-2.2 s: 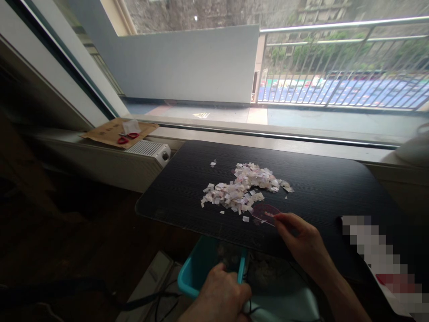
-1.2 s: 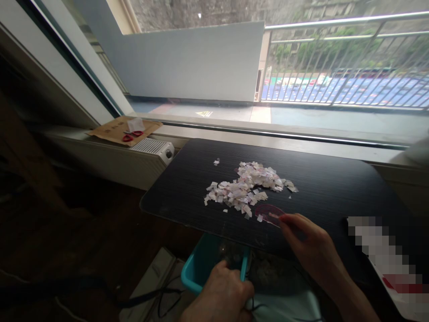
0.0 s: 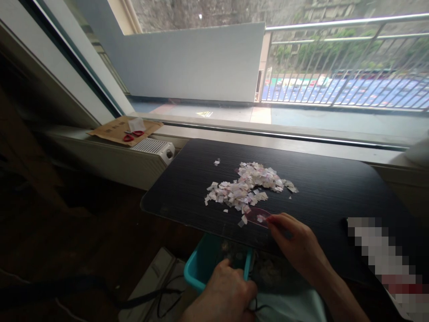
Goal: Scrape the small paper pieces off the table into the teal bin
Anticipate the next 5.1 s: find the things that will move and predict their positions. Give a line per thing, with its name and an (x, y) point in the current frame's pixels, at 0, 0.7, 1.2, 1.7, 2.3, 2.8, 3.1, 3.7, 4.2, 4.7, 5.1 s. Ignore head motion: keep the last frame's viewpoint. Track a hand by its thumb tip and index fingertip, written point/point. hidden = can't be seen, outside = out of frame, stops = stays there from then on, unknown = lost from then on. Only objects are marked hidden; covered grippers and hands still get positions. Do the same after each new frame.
translucent pink protractor: (259, 217) (249, 228) (282, 218) (289, 219) (270, 234) (270, 227) (258, 237) (263, 209) (265, 208) (282, 220) (273, 218)
left hand: (251, 321)/(247, 307) (252, 320)/(249, 305) (248, 317)/(244, 305) (248, 317)/(245, 305) (257, 318)/(253, 307) (257, 319)/(254, 308) (256, 317)/(252, 305) (251, 316)/(248, 302) (245, 315)/(242, 302) stops
right hand: (273, 224)/(268, 223) (263, 235)/(257, 236) (294, 228)/(291, 225) (302, 229)/(299, 226) (286, 243)/(282, 243) (280, 239)/(275, 239) (274, 243)/(270, 246) (275, 220)/(269, 219) (277, 215)/(273, 214) (296, 225)/(292, 224) (287, 223)/(283, 222)

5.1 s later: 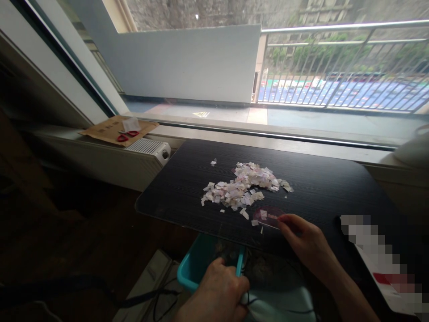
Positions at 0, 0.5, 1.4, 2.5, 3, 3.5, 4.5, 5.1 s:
teal plastic bin: (208, 262) (205, 261) (196, 261) (198, 260) (201, 260) stops
translucent pink protractor: (269, 217) (257, 212) (278, 231) (275, 237) (286, 211) (295, 216) (296, 208) (281, 221)
left hand: (241, 313)/(240, 304) (240, 309)/(238, 299) (224, 299)/(228, 297) (230, 300)/(233, 297) (230, 301)/(234, 298) (234, 303)/(237, 299) (236, 305)/(238, 301) (237, 305)/(238, 298)
right hand: (283, 223)/(279, 221) (271, 218)/(264, 218) (293, 243)/(288, 241) (290, 251)/(285, 252) (297, 218)/(294, 216) (304, 223)/(300, 223) (305, 216)/(306, 206) (295, 229)/(291, 218)

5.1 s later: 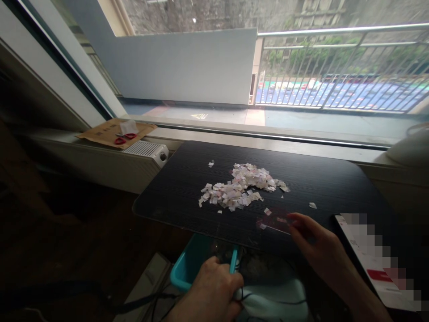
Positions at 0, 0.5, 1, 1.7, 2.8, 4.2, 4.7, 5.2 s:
teal plastic bin: (201, 263) (205, 263) (214, 264) (211, 264) (216, 261) (216, 262) (207, 261) (206, 261)
translucent pink protractor: (278, 221) (323, 211) (299, 232) (288, 245) (292, 246) (256, 240) (240, 240) (280, 215)
left hand: (235, 306)/(236, 299) (237, 310)/(238, 303) (248, 318)/(247, 307) (246, 311)/(245, 304) (250, 308)/(250, 304) (251, 313)/(249, 304) (244, 308)/(240, 297) (241, 302)/(239, 297)
right hand: (291, 228)/(287, 218) (335, 222)/(332, 213) (315, 245)/(312, 236) (304, 256)/(299, 249) (311, 259)/(306, 252) (274, 251)/(268, 246) (260, 246)/(253, 243) (289, 228)/(284, 222)

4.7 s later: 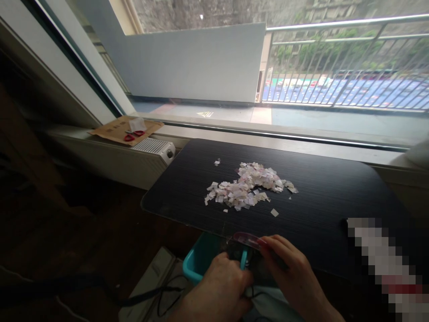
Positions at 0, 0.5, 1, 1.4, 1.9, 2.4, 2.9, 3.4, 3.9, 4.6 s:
translucent pink protractor: (246, 240) (288, 217) (273, 196) (282, 209) (285, 211) (293, 214) (286, 222) (286, 232) (277, 233) (282, 231)
left hand: (248, 307)/(245, 296) (245, 302)/(243, 297) (237, 300)/(239, 297) stops
right hand: (266, 247)/(259, 244) (297, 231)/(292, 224) (287, 207)/(281, 202) (296, 216)/(291, 212) (297, 220)/(291, 215) (305, 223)/(300, 218) (296, 229)/(290, 224) (299, 237)/(292, 234) (289, 238)/(283, 235) (297, 241)/(290, 239)

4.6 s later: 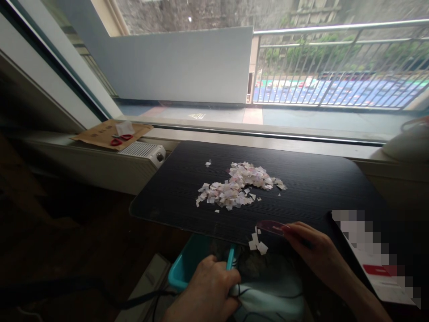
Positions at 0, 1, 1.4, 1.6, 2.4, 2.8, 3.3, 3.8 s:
translucent pink protractor: (272, 227) (270, 246) (270, 206) (267, 201) (268, 217) (269, 213) (269, 224) (274, 225)
right hand: (287, 236)/(280, 235) (287, 250)/(279, 251) (283, 213)/(277, 211) (279, 209)/(273, 207) (280, 221)/(275, 220) (278, 218)/(273, 217) (285, 231)/(278, 230) (286, 235)/(280, 234)

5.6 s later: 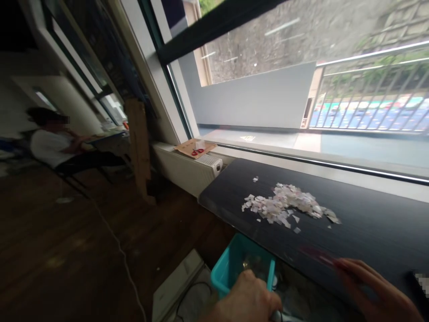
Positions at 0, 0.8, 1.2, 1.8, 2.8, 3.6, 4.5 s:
teal plastic bin: (243, 268) (242, 262) (244, 261) (256, 268) (238, 253) stops
translucent pink protractor: hidden (298, 228) (306, 242) (307, 252) (297, 221) (311, 240) (302, 251)
left hand: outside/(268, 321) (270, 314)/(264, 302) (270, 313)/(268, 303) outside/(283, 311) (260, 292)/(260, 289) (259, 293)/(262, 292) (256, 296)/(260, 294)

